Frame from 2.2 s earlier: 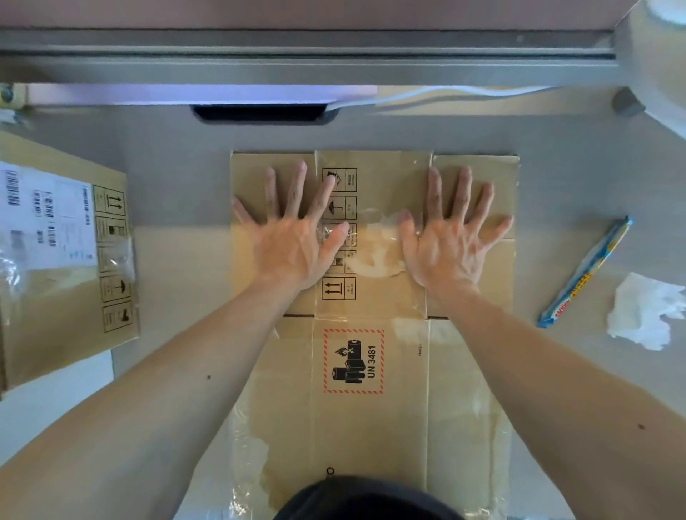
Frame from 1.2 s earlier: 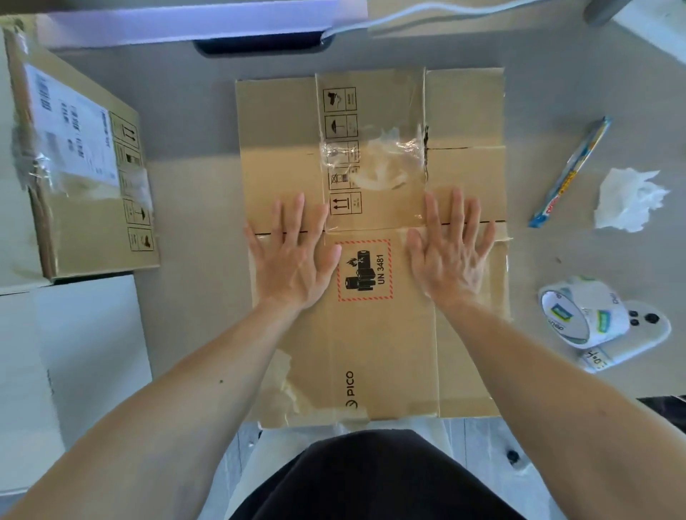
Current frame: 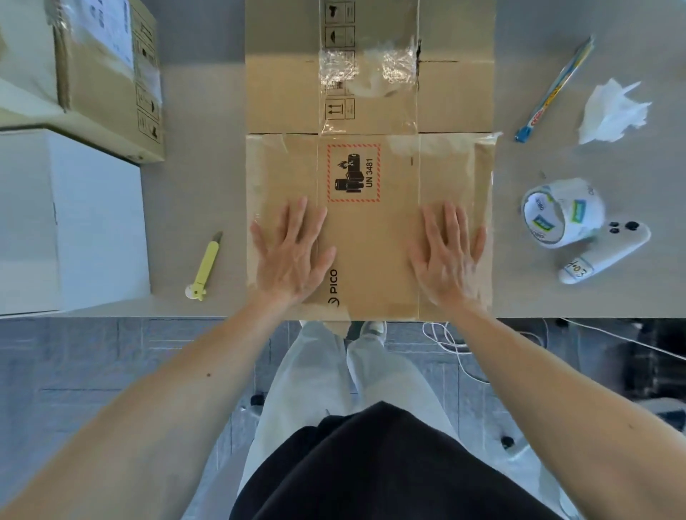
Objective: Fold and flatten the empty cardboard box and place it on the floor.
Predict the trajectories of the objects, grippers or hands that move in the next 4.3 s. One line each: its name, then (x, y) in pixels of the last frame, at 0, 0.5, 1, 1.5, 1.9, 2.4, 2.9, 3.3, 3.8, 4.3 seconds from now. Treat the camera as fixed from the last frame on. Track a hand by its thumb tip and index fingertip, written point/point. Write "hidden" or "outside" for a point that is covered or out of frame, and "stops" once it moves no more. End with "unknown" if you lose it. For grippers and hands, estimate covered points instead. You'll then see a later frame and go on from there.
flattened brown cardboard box: (370, 145) (370, 143) (369, 152) (369, 166) (370, 166) (375, 130) outside hidden hidden hidden
left hand: (331, 247)/(319, 209) (330, 244)/(319, 207) (300, 198)/(297, 189) (270, 118)/(247, 122) (253, 107)/(257, 111) (205, 35)/(208, 50) unknown
right hand: (415, 245)/(428, 210) (414, 243)/(428, 206) (431, 196)/(437, 186) (457, 133)/(501, 136) (463, 131)/(504, 139) (489, 83)/(497, 114) outside unknown

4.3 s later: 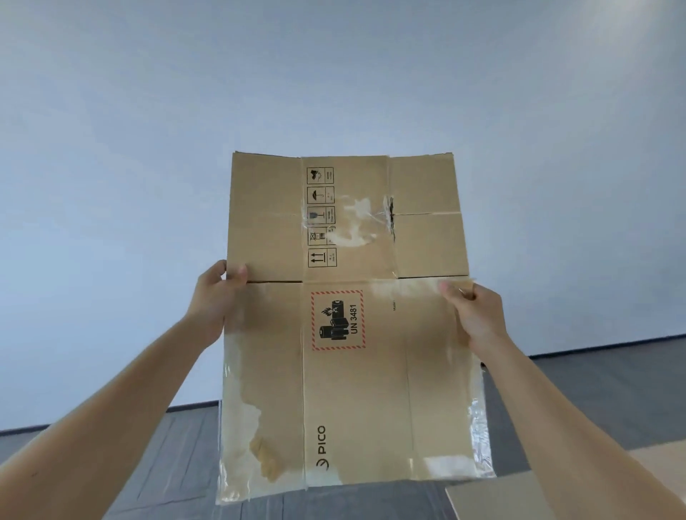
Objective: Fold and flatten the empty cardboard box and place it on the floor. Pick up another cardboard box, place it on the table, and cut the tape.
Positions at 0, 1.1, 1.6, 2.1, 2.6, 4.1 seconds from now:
flattened brown cardboard box: (349, 306) (299, 315) (304, 344) (315, 398) (318, 415) (318, 300)
left hand: (246, 267)/(251, 270) (250, 302)/(253, 310) (271, 334)/(273, 337) (287, 390)/(290, 383) (293, 409)/(295, 402) (342, 277)/(342, 278)
right hand: (439, 284)/(446, 298) (338, 303)/(343, 302) (336, 331)/(336, 332) (345, 386)/(344, 387) (345, 404)/(344, 407) (358, 283)/(356, 287)

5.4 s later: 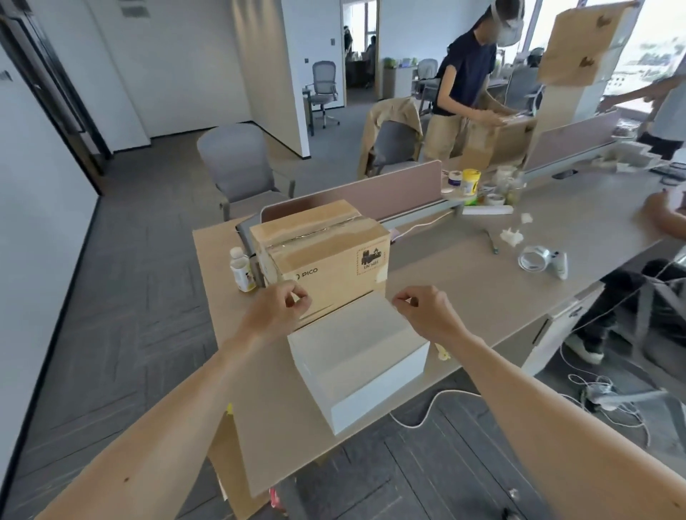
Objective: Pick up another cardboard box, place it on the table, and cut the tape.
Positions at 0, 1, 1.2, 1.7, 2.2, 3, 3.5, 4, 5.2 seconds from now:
taped brown PICO cardboard box: (324, 257) (324, 240) (323, 240) (346, 224) (441, 200) (485, 243) (482, 245) (491, 246) (493, 252)
yellow utility knife: (442, 351) (442, 351) (442, 351) (442, 351) (442, 351) (442, 351) (442, 351) hidden (434, 310)
left hand: (307, 300)/(307, 307) (292, 236)/(275, 229) (292, 233)/(273, 226) (311, 216)/(291, 205) (409, 194)/(395, 182) (464, 247)/(447, 249) (456, 260)/(444, 253) (459, 265)/(442, 264) (431, 304)/(432, 305)
right hand: (398, 301)/(392, 308) (353, 219)/(353, 212) (347, 218)/(351, 208) (366, 211)/(367, 202) (452, 193)/(455, 183) (496, 242)/(498, 233) (472, 241)/(462, 225) (456, 255)/(440, 241) (458, 257)/(449, 254)

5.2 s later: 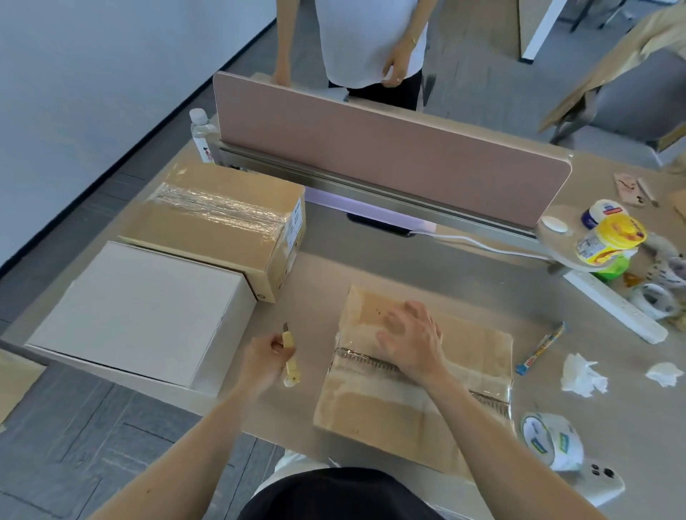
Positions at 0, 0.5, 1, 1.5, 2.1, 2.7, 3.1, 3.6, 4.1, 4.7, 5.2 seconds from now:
taped brown PICO cardboard box: (418, 381) (415, 380) (416, 381) (415, 378) (420, 384) (422, 386) (429, 386) (434, 385) (431, 386) (437, 390) (428, 386)
yellow utility knife: (289, 357) (346, 330) (363, 351) (358, 352) (375, 356) (407, 369) (448, 383) (500, 401) (535, 415) (535, 410) (533, 409)
left hand: (293, 347)/(292, 350) (349, 326)/(347, 315) (355, 371)/(353, 325) (355, 374)/(357, 320) (355, 373)/(359, 322) (371, 376)/(382, 326) (406, 385)/(412, 335) (440, 395)/(448, 345) (460, 392)/(466, 352) (466, 392)/(500, 343) (464, 393)/(499, 343)
right hand: (377, 333)/(385, 316) (342, 312)/(326, 326) (360, 350)/(361, 354) (352, 348)/(356, 357) (375, 347)/(382, 359) (414, 362)/(415, 371) (450, 377)/(454, 386) (511, 397)/(508, 403) (543, 412)/(535, 415) (530, 409)/(526, 425) (526, 410)/(541, 436)

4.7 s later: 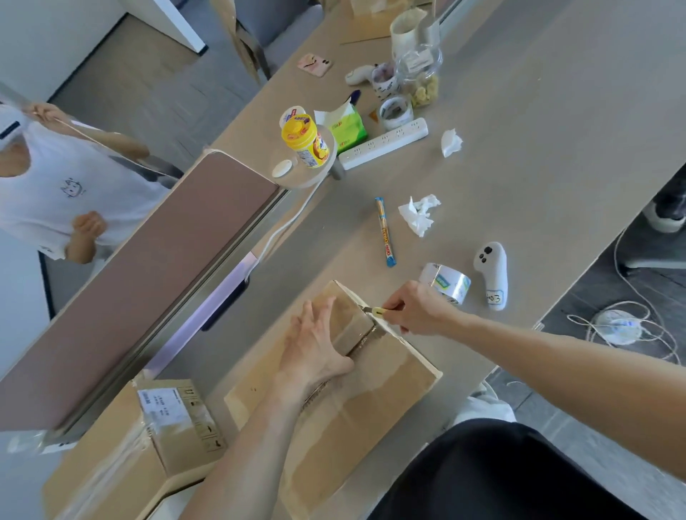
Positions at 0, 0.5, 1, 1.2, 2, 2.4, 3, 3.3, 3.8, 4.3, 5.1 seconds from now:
taped brown PICO cardboard box: (332, 386) (331, 388) (331, 389) (330, 389) (329, 390) (320, 401) (320, 401) (317, 399) (316, 395) stops
yellow utility knife: (383, 312) (377, 317) (393, 327) (397, 331) (407, 333) (322, 360) (231, 457) (238, 495) (237, 469) (238, 478) (252, 502)
left hand: (345, 362)/(329, 297) (346, 363)/(330, 297) (346, 363)/(331, 298) (346, 361)/(330, 297) (345, 361)/(329, 308) (316, 365)/(326, 353) (240, 447)/(246, 445) (236, 475)/(246, 478) (241, 458)/(251, 459) (246, 467)/(255, 483) (261, 485)/(269, 511)
right hand: (385, 311)/(392, 326) (385, 315)/(398, 327) (401, 329)/(413, 343) (406, 334)/(418, 349) (408, 330)/(413, 344) (322, 349)/(323, 355) (246, 439)/(249, 430) (278, 438)/(262, 403) (271, 422)/(251, 395) stops

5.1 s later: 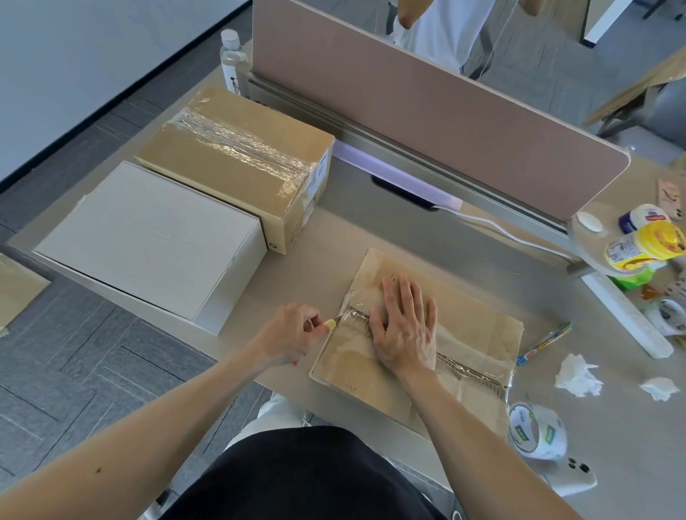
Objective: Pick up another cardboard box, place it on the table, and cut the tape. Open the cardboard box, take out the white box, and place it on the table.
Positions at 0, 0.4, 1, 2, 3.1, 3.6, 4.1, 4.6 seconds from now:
taped brown PICO cardboard box: (423, 348) (424, 348) (424, 347) (418, 349) (436, 333) (436, 333) (444, 332) (429, 350)
yellow utility knife: (326, 326) (321, 330) (284, 345) stops
left hand: (331, 323)/(312, 339) (324, 329)/(310, 343) (286, 343)/(287, 342) (399, 294)/(386, 255) (432, 306)/(438, 256) (432, 305)/(437, 255) (439, 297)/(445, 249) (440, 302)/(449, 252)
right hand: (376, 309)/(390, 279) (376, 309)/(389, 280) (378, 310)/(389, 281) (411, 352)/(429, 330) (427, 335)/(443, 326) (435, 335)/(458, 332) (444, 336)/(474, 338) (454, 397)/(462, 389)

